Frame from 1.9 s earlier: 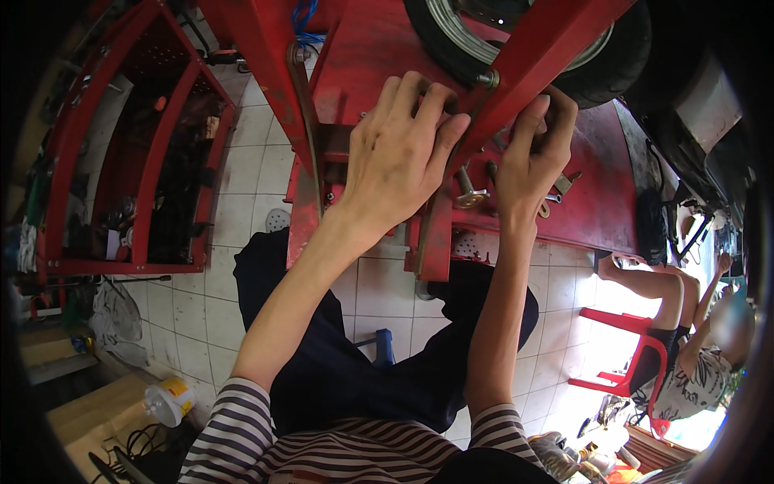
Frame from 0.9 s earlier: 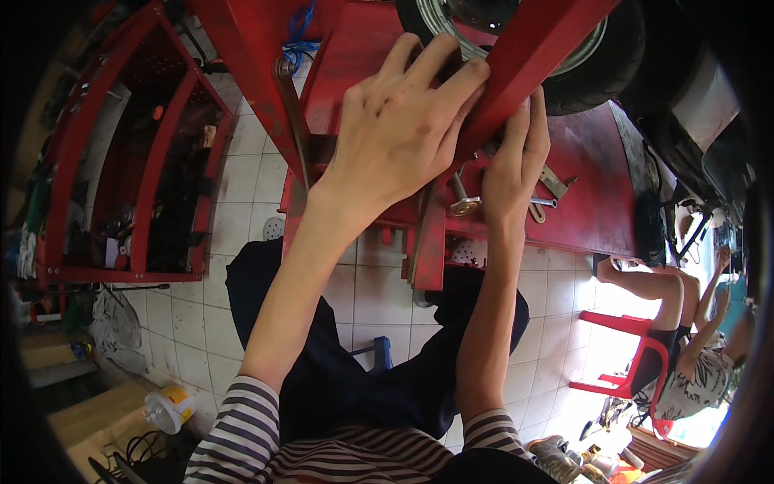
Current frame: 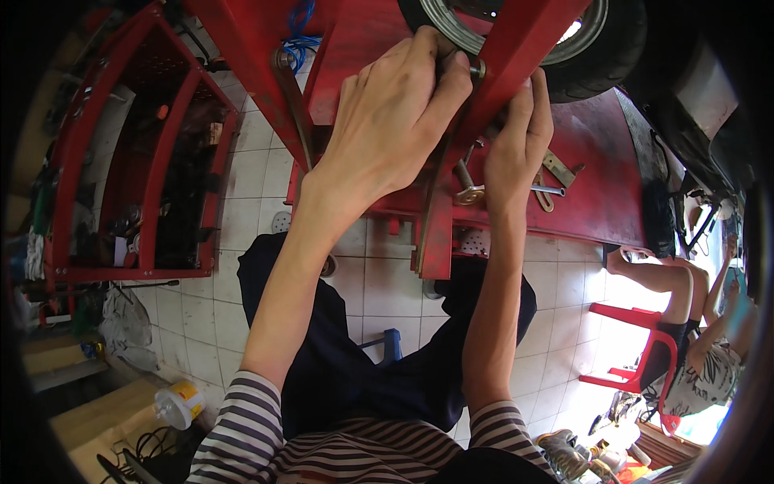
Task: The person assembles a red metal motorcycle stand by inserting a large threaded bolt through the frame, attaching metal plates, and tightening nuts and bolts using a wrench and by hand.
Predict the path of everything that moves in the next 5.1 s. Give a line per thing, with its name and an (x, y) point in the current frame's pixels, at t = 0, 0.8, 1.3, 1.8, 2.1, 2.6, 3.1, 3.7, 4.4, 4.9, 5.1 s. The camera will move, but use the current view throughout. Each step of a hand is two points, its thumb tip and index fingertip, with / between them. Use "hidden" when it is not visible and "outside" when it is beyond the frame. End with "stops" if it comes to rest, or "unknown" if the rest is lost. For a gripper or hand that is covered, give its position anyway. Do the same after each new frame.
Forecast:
curved brass plate: (431, 189) (431, 189) (431, 189) (431, 189) (431, 189) (431, 189) (434, 193) (431, 193) (429, 194) (422, 189) (396, 175)
small silver bolt: (479, 70) (473, 71) (473, 70) (473, 70) (473, 70) (473, 70) (473, 73) (473, 69) (523, 83) (537, 88) (572, 129)
small silver nut: (468, 68) (444, 99) (506, 140) (541, 109) hidden hidden hidden hidden hidden hidden hidden
left hand: (459, 61)/(438, 67) (428, 84)/(449, 100) (488, 131)/(502, 130) (457, 104)/(424, 90) (464, 130)/(442, 101) (458, 116)/(437, 97) (471, 90)/(458, 72) (468, 81)/(459, 70) (466, 83)/(447, 63) (431, 77)/(420, 36) (404, 51)/(384, 23)
right hand: (519, 76)/(495, 77) (528, 78)/(504, 74) (473, 135)/(498, 109) (547, 120)/(553, 109) (516, 148)/(525, 149) (548, 95)/(549, 99) (518, 76)/(493, 74) (520, 76)/(503, 50) (537, 80)/(511, 83) (561, 91)/(536, 102) (591, 122)/(559, 120)

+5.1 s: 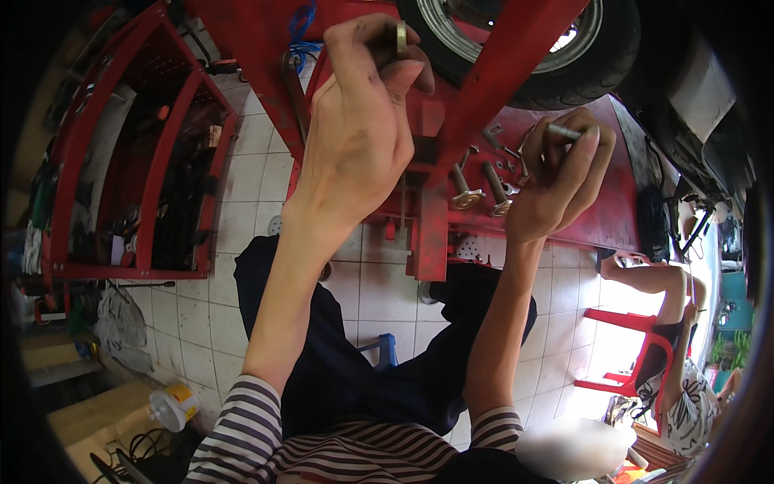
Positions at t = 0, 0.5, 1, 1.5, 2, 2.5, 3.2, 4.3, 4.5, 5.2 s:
curved brass plate: (404, 169) (288, 76) (279, 50) (421, 96) (576, 258) (545, 174) (542, 179) stops
small silver bolt: (564, 132) (419, 161) (461, 171) (548, 209) (621, 309) (576, 197) (573, 203) hidden hidden hidden
left hand: (412, 58)/(393, 31) (107, 101)/(139, 46) (144, 54)/(168, 38) (251, 80)/(251, 77) (481, 253)/(468, 213) (503, 166)/(489, 151) (496, 159)/(489, 146) (469, 180)/(471, 171) (466, 186)/(459, 204) (256, 80)/(296, 53)
right hand: (583, 126)/(552, 125) (449, 129)/(444, 129) (492, 134)/(469, 157) (568, 176)/(550, 187) (633, 280)/(623, 274) (580, 191)/(576, 193) (571, 201)/(571, 196) (579, 202)/(585, 193) (594, 187)/(611, 179) (426, 153)/(460, 142)

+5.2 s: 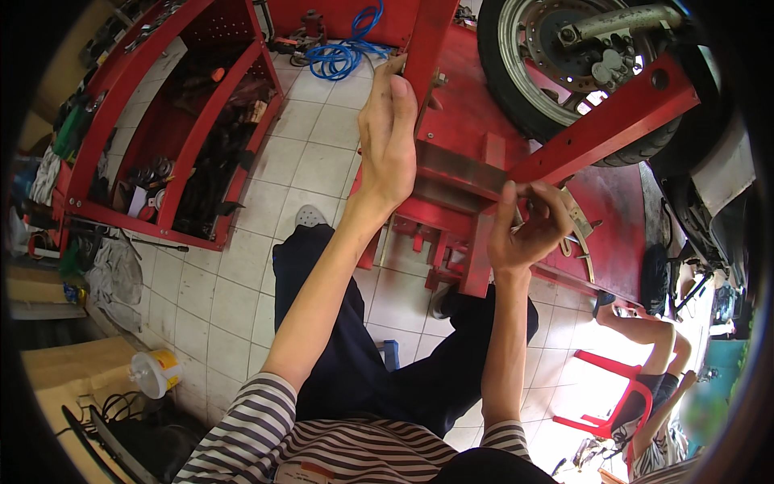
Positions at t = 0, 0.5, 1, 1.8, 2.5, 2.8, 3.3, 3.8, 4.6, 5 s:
silver combination wrench: hidden hidden (559, 232) (565, 237) (588, 233) (602, 235) (613, 262) (650, 219) (576, 143) (488, 116)
left hand: (398, 78)/(420, 63) (395, 95)/(379, 65) (544, 259)/(556, 242) (544, 233)/(553, 213) (578, 219)/(564, 213) (596, 219)/(572, 231) (594, 212)/(575, 255) (601, 169)/(585, 229) (522, 210)/(518, 222) (380, 72)/(373, 35)
right hand: (505, 186)/(541, 186) (606, 174)/(612, 170) (566, 237)/(573, 225) (572, 241)/(577, 228) (593, 243)/(597, 236) (606, 240)/(609, 237) (612, 263)/(627, 260) (611, 273)/(617, 229) (564, 170)/(526, 172) (473, 138)/(454, 140)

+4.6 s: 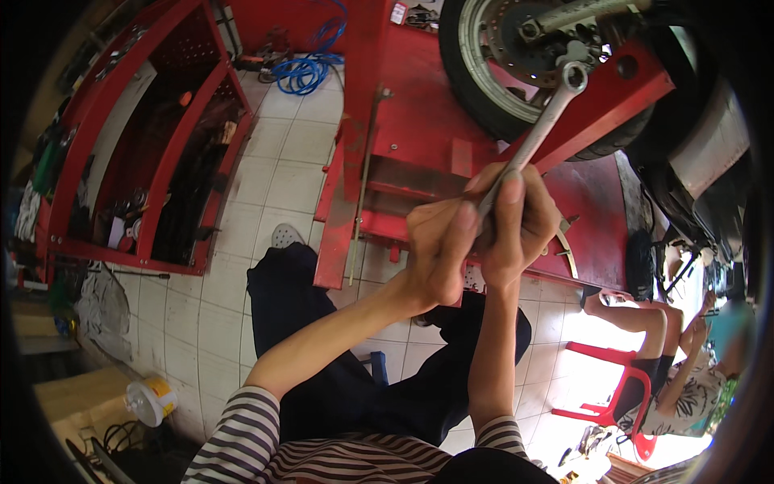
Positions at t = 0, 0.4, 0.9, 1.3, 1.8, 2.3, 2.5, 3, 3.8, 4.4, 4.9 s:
silver combination wrench: (527, 148) (434, 128) (394, 136) (381, 155) (389, 153) (392, 148) (395, 149) (416, 149) (392, 167) (398, 146) (394, 141)
small silver nut: (386, 93) (386, 93) (386, 93) (386, 93) (385, 95) (379, 94) (378, 94) (367, 94) (380, 95) stops
left hand: (478, 222)/(477, 233) (313, 99)/(310, 59) (349, 115)/(345, 88) (347, 114)/(344, 92) (343, 111)/(341, 102) (347, 111)/(346, 94) (347, 111)/(347, 97) (351, 109)/(351, 103) (346, 109)/(346, 95) stops
right hand: (518, 177)/(479, 182) (424, 151)/(406, 155) (376, 168)/(390, 152) (367, 183)/(374, 164) (374, 174)/(378, 154) (382, 193)/(391, 160) (393, 212)/(403, 157) (417, 188)/(423, 184) (359, 222)/(362, 201) (392, 177)/(402, 160) (389, 171)/(397, 156)

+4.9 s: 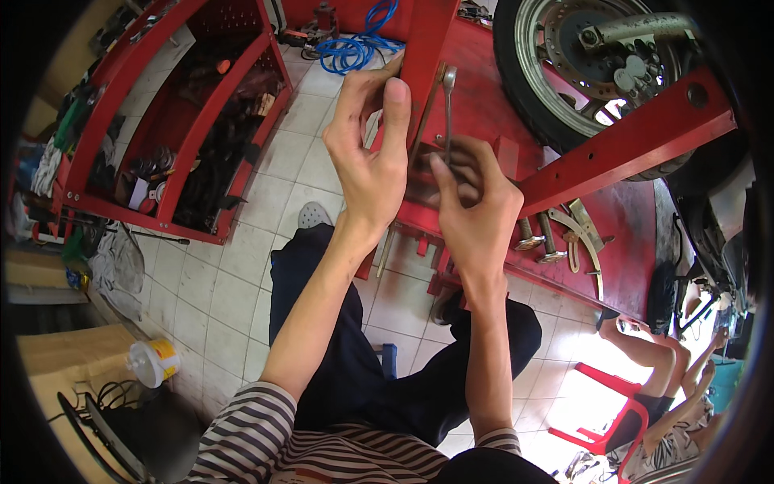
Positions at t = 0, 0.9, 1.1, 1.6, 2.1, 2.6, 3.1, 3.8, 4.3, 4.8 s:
silver combination wrench: (447, 131) (435, 155) (438, 161) (452, 157) (511, 143) (543, 77) (516, 26) (456, 142) (455, 156) (448, 147)
right hand: (439, 162)/(449, 146) (408, 204)/(408, 188) (413, 199)/(408, 186) (443, 196)/(424, 173) (530, 157)/(534, 157) (606, 50)/(589, 70) outside (426, 195)/(435, 183) (421, 222)/(425, 205) (425, 208)/(418, 197)

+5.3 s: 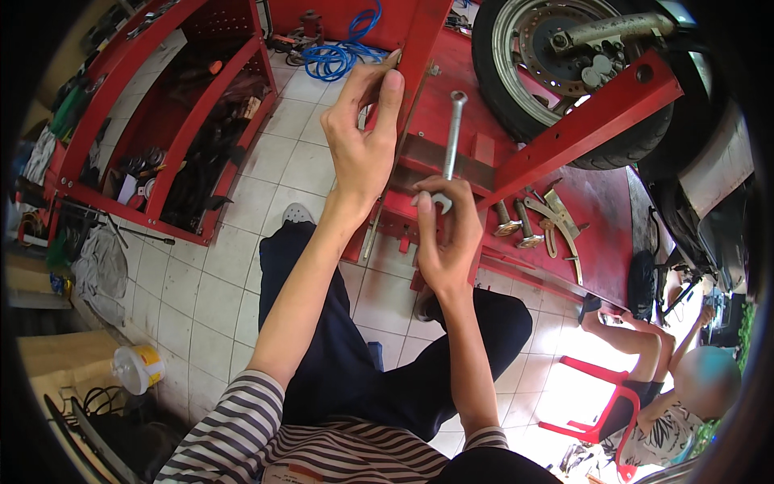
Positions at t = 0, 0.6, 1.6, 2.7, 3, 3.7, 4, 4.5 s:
silver combination wrench: (451, 151) (517, 68) (429, 141) (456, 143) (481, 150) (499, 57) (492, 36) (432, 143)
small silver nut: (434, 70) (434, 70) (443, 75) (437, 72) (437, 72) (440, 77) (444, 77) (447, 79)
right hand: (418, 198)/(427, 186) (581, 41)/(544, 58) (411, 179)/(405, 165) (404, 185)/(426, 144) (475, 157)/(469, 146) (549, 30)/(507, 42) (528, 7)/(497, 29) (419, 168)/(401, 152)

